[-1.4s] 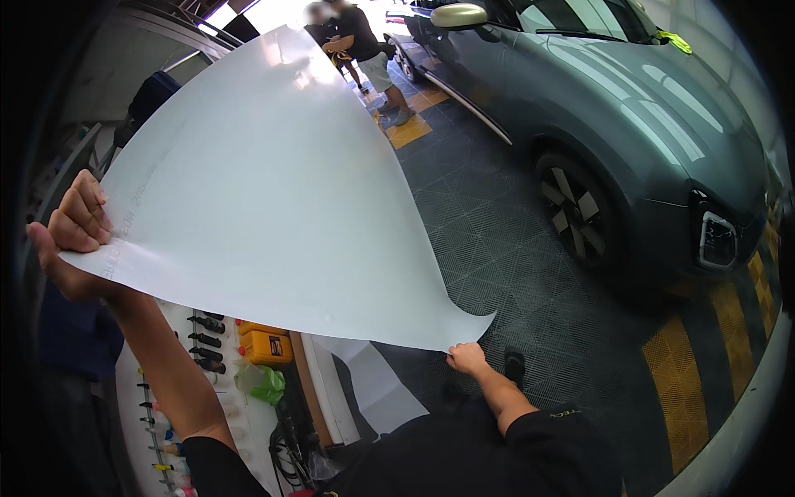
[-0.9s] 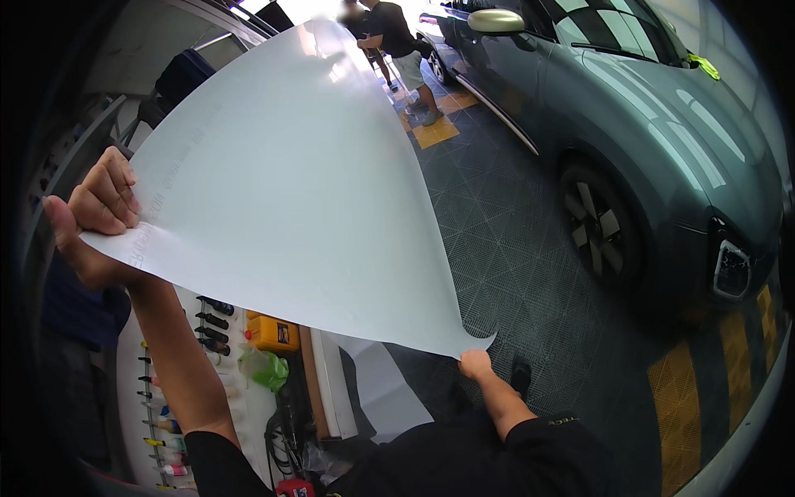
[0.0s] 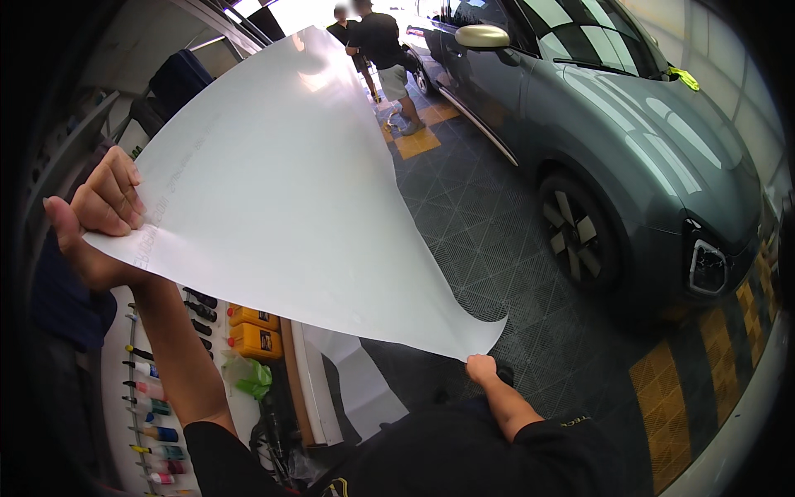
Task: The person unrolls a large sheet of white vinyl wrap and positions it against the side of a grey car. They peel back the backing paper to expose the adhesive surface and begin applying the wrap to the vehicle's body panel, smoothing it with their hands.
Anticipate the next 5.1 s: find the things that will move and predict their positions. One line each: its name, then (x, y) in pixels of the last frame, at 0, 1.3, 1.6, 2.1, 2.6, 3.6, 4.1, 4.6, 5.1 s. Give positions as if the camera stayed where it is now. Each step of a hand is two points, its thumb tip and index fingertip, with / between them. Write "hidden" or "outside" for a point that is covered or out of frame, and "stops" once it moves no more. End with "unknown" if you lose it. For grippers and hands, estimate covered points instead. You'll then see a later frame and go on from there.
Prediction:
large white vinyl sheet: (288, 211) (279, 217) (289, 212) (291, 201) (290, 204) (286, 205) (286, 206) (293, 192) (293, 193)
left hand: (59, 210)/(114, 235) (59, 264)/(115, 262) (61, 264)/(129, 257) (59, 237)/(119, 241) (61, 235)/(120, 240) (61, 260)/(119, 253) (55, 258)/(113, 256) (60, 210)/(112, 220) (61, 218)/(117, 216)

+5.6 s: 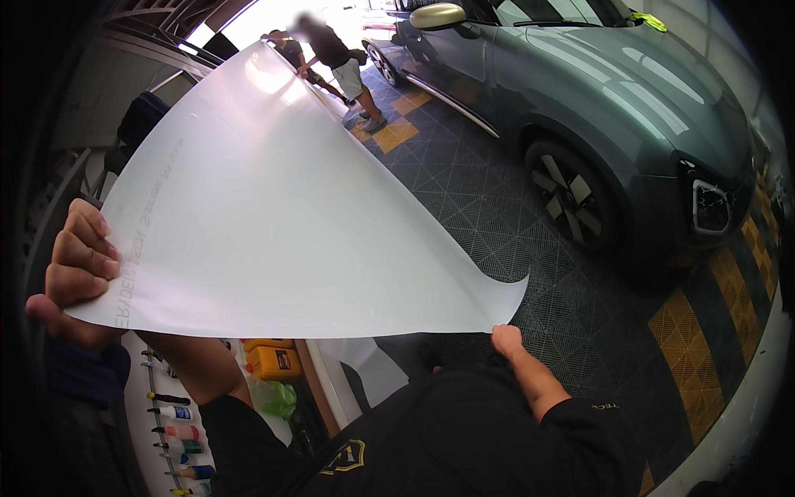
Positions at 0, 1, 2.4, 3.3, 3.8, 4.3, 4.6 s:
large white vinyl sheet: (267, 211) (266, 212) (272, 199) (275, 193) (272, 190) (276, 197) (276, 198)
left hand: (45, 307)/(95, 289) (47, 298)/(96, 282) (47, 255)/(97, 258) stops

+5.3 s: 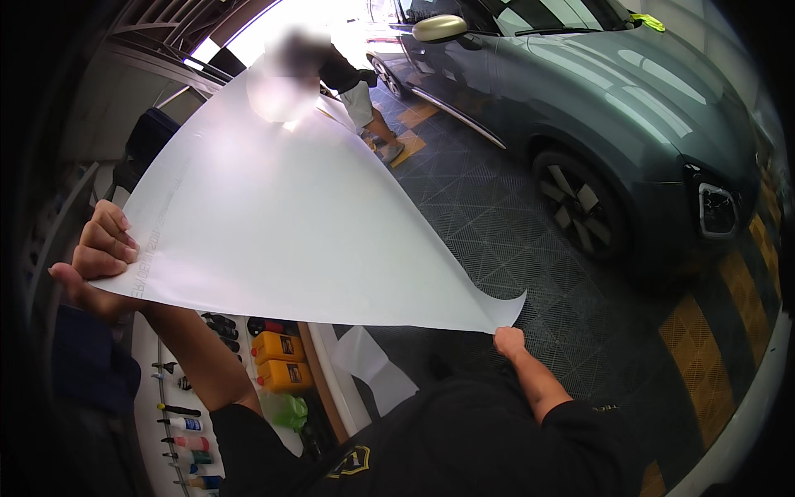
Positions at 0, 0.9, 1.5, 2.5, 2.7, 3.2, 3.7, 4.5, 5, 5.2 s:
large white vinyl sheet: (283, 214) (280, 213) (278, 217) (275, 217) (275, 219) (272, 220) (271, 222) (271, 229) stops
left hand: (65, 273)/(115, 272) (66, 269)/(113, 268) (65, 277)/(112, 278) (64, 272)/(108, 276) (62, 274)/(108, 279) (63, 278)/(109, 282) (65, 283)/(109, 286) stops

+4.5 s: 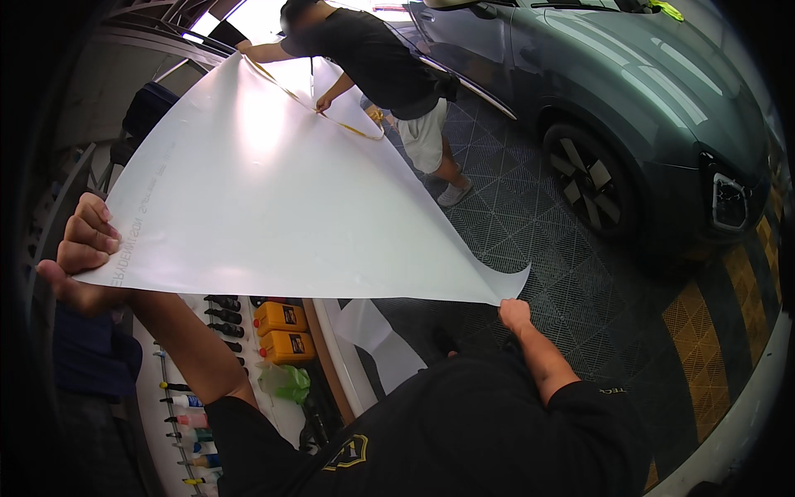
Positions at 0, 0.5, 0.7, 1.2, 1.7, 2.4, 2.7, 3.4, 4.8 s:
large white vinyl sheet: (273, 193) (273, 191) (270, 193) (266, 197) (265, 199) (261, 196) (260, 199) (260, 206) (376, 143)
left hand: (54, 268)/(97, 264) (52, 265)/(96, 264) (51, 268)/(97, 267) (55, 286)/(99, 279) (54, 289)/(98, 283) (52, 275)/(97, 271) (52, 274)/(97, 266) (56, 271)/(95, 265) (74, 137)/(138, 112)
right hand: (502, 307)/(506, 311) (501, 309)/(504, 312) (501, 309)/(504, 312) (506, 304)/(510, 307) (506, 301)/(510, 305) (508, 303)/(511, 306) (505, 306)/(508, 308) (501, 303)/(505, 306) (520, 290)/(527, 289)

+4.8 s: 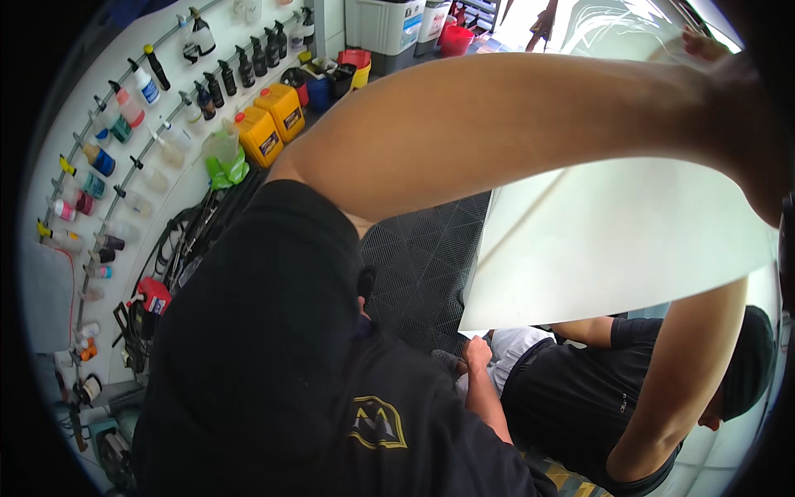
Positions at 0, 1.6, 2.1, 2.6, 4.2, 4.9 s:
large white vinyl sheet: (609, 224) (611, 226) (601, 194) (561, 104) (456, 41) (453, 39)
narrow white vinyl strip: hidden hidden (494, 282) (532, 258) (536, 199) (529, 195)
right hand: (471, 340)/(473, 344) (461, 343)/(457, 349) (472, 342)/(470, 349) (473, 341)/(472, 350) (452, 324)/(455, 325) (446, 319)/(447, 326)

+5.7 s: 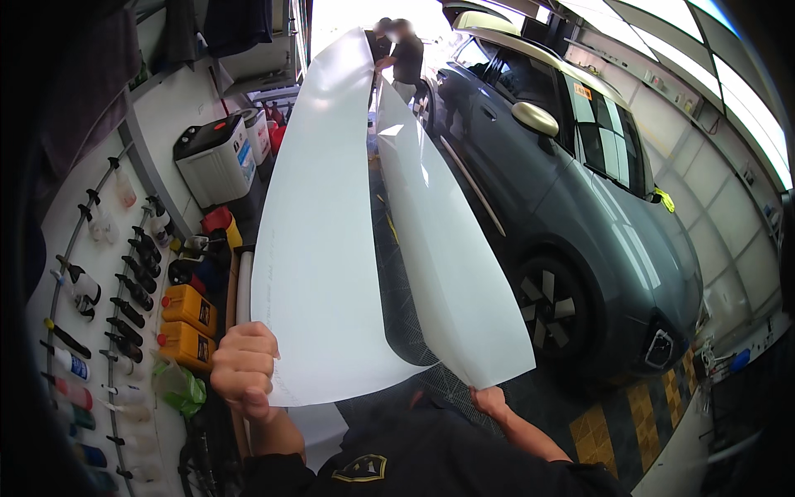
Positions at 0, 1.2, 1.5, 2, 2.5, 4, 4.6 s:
large white vinyl sheet: (320, 230) (317, 240) (315, 237) (325, 243) (375, 230) (470, 250) (445, 265)
narrow white vinyl strip: (450, 242) (444, 256) (443, 249) (451, 249) (469, 248) (495, 287) (491, 284)
left hand: (261, 398)/(256, 386) (239, 401)/(254, 393) (241, 399)/(257, 394) (224, 398)/(250, 401) (252, 371)/(280, 388) (175, 354)/(249, 395) (178, 392)/(238, 418)
right hand: (472, 387)/(476, 387) (470, 385)/(476, 387) (471, 381)/(478, 386) (475, 383)/(481, 384) (495, 390)/(498, 394) (491, 380)/(494, 385) (489, 382)/(494, 386)

